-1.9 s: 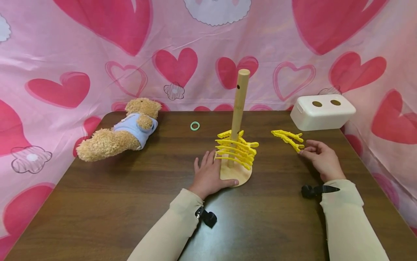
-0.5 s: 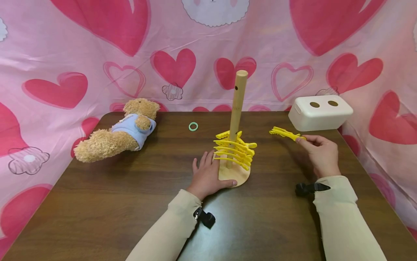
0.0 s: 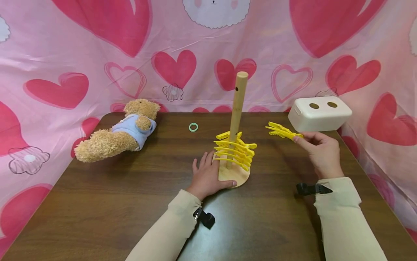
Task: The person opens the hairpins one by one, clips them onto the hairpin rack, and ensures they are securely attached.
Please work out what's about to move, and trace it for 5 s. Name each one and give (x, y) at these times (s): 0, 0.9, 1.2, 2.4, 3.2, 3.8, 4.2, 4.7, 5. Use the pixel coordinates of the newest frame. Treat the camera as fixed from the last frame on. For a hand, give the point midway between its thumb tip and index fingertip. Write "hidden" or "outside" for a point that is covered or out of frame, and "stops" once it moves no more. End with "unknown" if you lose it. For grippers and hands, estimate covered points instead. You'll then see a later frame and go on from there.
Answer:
yellow hair clip: (285, 130) (276, 131) (269, 134) (252, 138) (240, 138) stops
right hand: (300, 134) (294, 136) (289, 139) (268, 143) (256, 143) (257, 142) (257, 142) (266, 139) (276, 135)

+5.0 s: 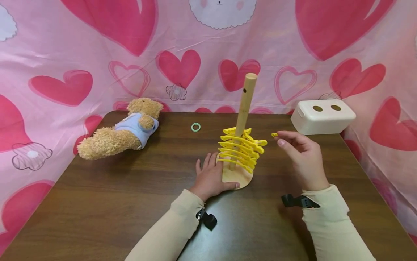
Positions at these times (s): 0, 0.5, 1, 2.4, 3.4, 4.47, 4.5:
yellow hair clip: (276, 135) (276, 135) (276, 135) (276, 135) (286, 137) (295, 127) (294, 126)
right hand: (280, 136) (291, 134) (296, 136) (306, 141) (300, 142) (303, 134) (303, 133)

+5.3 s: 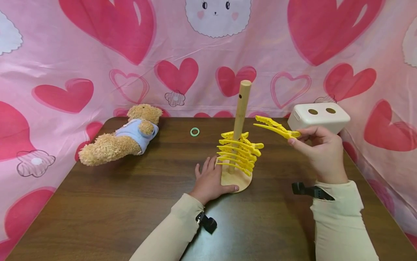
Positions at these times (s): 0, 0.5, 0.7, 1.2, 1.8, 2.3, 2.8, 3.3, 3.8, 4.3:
yellow hair clip: (277, 128) (270, 134) (267, 135) (258, 138) (250, 138) (242, 137) stops
right hand: (295, 135) (290, 141) (288, 142) (276, 147) (269, 146) (261, 145) (259, 141) stops

